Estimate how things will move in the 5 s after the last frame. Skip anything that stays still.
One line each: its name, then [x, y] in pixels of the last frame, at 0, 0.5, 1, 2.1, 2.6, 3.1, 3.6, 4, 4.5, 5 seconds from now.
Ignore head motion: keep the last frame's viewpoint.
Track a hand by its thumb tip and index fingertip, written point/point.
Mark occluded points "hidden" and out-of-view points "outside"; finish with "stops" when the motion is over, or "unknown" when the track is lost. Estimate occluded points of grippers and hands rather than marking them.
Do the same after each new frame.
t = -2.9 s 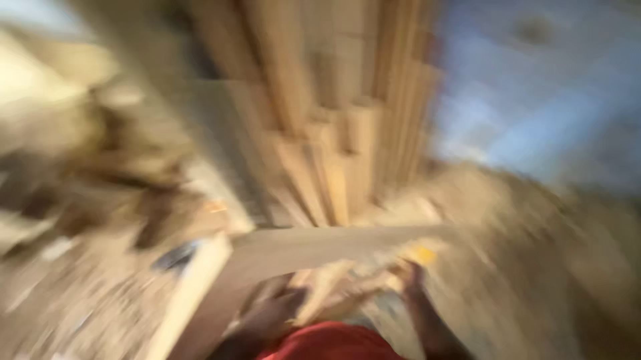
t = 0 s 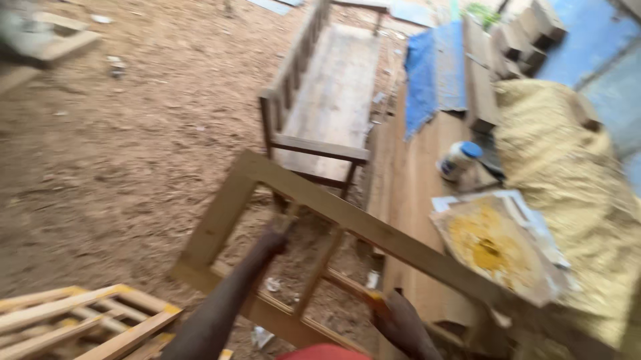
wooden window frame: [351, 282] [339, 217] [323, 150] [294, 124] [264, 103] [262, 100] [265, 94] [267, 93] [276, 98] [282, 104]
putty scraper with yellow filler: hidden [355, 218] [333, 150] [299, 120] [285, 117] [289, 112] [292, 108] [293, 108] [298, 111] [298, 116]
left hand: [295, 236]/[292, 222] [270, 198]/[257, 209] [262, 143]/[252, 145] [231, 113]/[226, 113] [220, 83]/[211, 85] [223, 85]/[210, 84] [226, 72]/[215, 72] [226, 75]/[215, 73] [235, 82]/[224, 79] [235, 82]/[224, 80]

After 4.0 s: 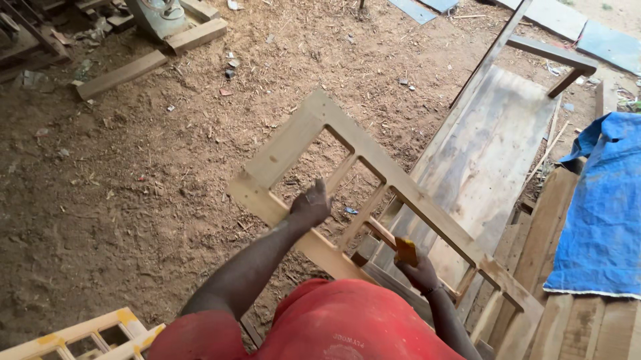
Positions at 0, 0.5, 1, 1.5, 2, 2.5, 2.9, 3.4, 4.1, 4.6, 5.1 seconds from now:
wooden window frame: [379, 228] [387, 234] [393, 247] [385, 226] [388, 233] [390, 236] [390, 235] [392, 236] [391, 233] [389, 229] [385, 227]
putty scraper with yellow filler: [407, 252] [412, 260] [411, 268] [422, 262] stops
left hand: [330, 197]/[317, 183] [339, 198]/[327, 185] [339, 200]/[326, 188] [342, 197]/[330, 187] [369, 253]/[367, 223] [294, 206]/[286, 176] [306, 212]/[287, 182] [304, 196]/[288, 167] [330, 160]/[312, 129] [379, 124]/[365, 92] [381, 121]/[382, 99]
right hand: [397, 262]/[398, 255] [401, 269]/[402, 261] [398, 274]/[398, 264] [415, 274]/[416, 267] [408, 271]/[409, 252] [407, 269]/[408, 264] [408, 269]/[408, 263] [408, 267]/[408, 262] [412, 267]/[409, 262] [408, 264]/[406, 260] [406, 261]/[404, 259]

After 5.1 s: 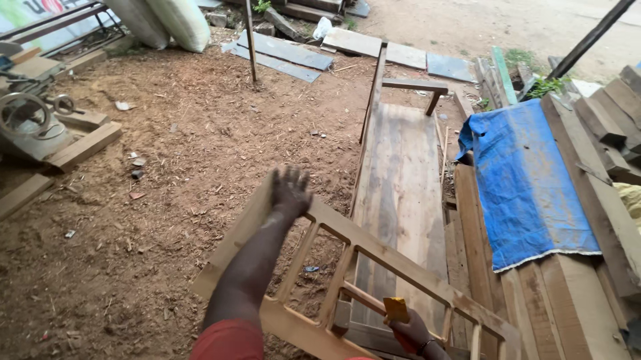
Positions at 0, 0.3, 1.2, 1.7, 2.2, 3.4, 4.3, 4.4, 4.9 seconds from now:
wooden window frame: [353, 292] [361, 296] [360, 296] [353, 294] [357, 294] [306, 275] [304, 264] [303, 267] [300, 267]
putty scraper with yellow filler: [397, 311] [396, 312] [397, 309] [393, 310] [420, 313] [218, 266] [209, 254] [206, 259] [212, 278]
left hand: [312, 192]/[305, 171] [273, 175]/[258, 159] [185, 274]/[182, 277] [209, 263]/[206, 261] [192, 292]/[184, 286] [212, 279]/[228, 282] [218, 281]/[233, 281] [219, 282]/[234, 283] [213, 277]/[226, 281]
right hand: [384, 317]/[380, 314] [386, 321]/[382, 317] [391, 319]/[385, 319] [387, 318]/[383, 319] [405, 326]/[405, 321] [222, 282]/[217, 261] [209, 268]/[213, 246] [205, 274]/[208, 254] [216, 295]/[213, 280]

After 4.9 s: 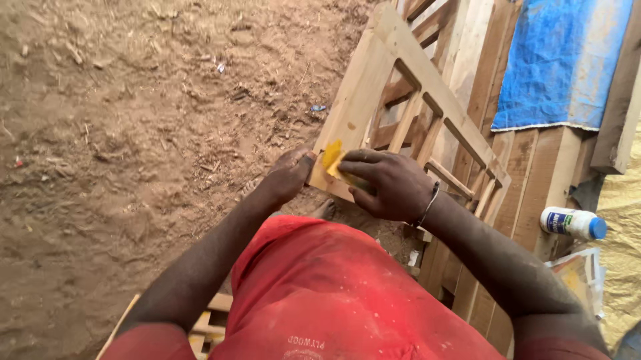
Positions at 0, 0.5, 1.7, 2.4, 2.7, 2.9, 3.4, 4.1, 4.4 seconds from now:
putty scraper with yellow filler: [343, 170] [335, 156] [342, 160] [333, 155] [332, 153] [336, 159] [336, 153] [349, 193] [343, 164]
right hand: [357, 192]/[342, 172] [348, 174]/[332, 158] [352, 176]/[339, 158] [351, 180]/[334, 156] [347, 176]/[331, 153] [357, 182]/[339, 166] [357, 162]/[339, 155] [359, 200]/[349, 182] [353, 186]/[343, 167]

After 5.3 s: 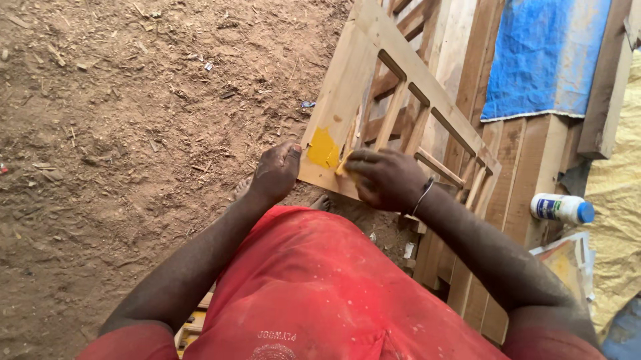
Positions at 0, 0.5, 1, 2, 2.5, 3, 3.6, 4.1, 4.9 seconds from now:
wooden window frame: [411, 145] [413, 143] [410, 144] [408, 145] [409, 147] [415, 143] [421, 155] [419, 145] [415, 134]
putty scraper with yellow filler: [348, 168] [348, 159] [345, 185] [325, 181] [328, 191] [338, 168] [380, 54] [376, 61] [382, 29]
left hand: [298, 147]/[294, 144] [299, 149]/[294, 144] [296, 147]/[291, 142] [298, 151]/[294, 147] [299, 150]/[296, 148] [297, 146]/[300, 160] [347, 83]/[317, 64] [347, 82]/[319, 64] [345, 80]/[331, 60]
right hand: [358, 182]/[346, 164] [356, 168]/[349, 156] [348, 190]/[344, 176] [325, 199]/[325, 173] [329, 203]/[327, 182] [357, 177]/[345, 158] [386, 75]/[376, 59] [381, 65]/[375, 57] [391, 41]/[385, 31]

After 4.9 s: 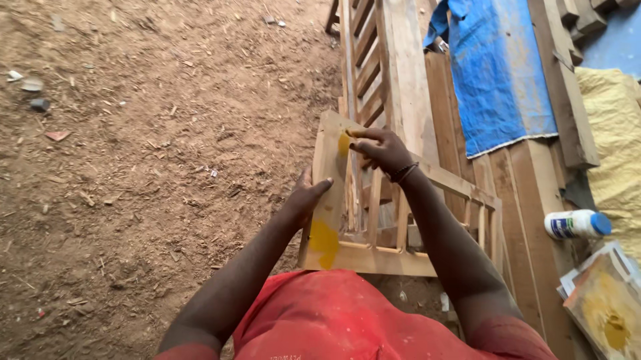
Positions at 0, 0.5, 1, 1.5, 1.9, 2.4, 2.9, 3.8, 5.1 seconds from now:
putty scraper with yellow filler: [350, 137] [336, 143] [346, 127] [346, 128] [343, 125] [339, 129] [351, 147] [356, 126] [345, 149]
right hand: [359, 145]/[353, 136] [333, 151]/[337, 142] [346, 137]/[343, 132] [351, 133]/[349, 130] [343, 133]/[344, 128] [349, 138]/[337, 127] [356, 158]/[345, 143] [363, 129]/[357, 127] [349, 153]/[349, 146]

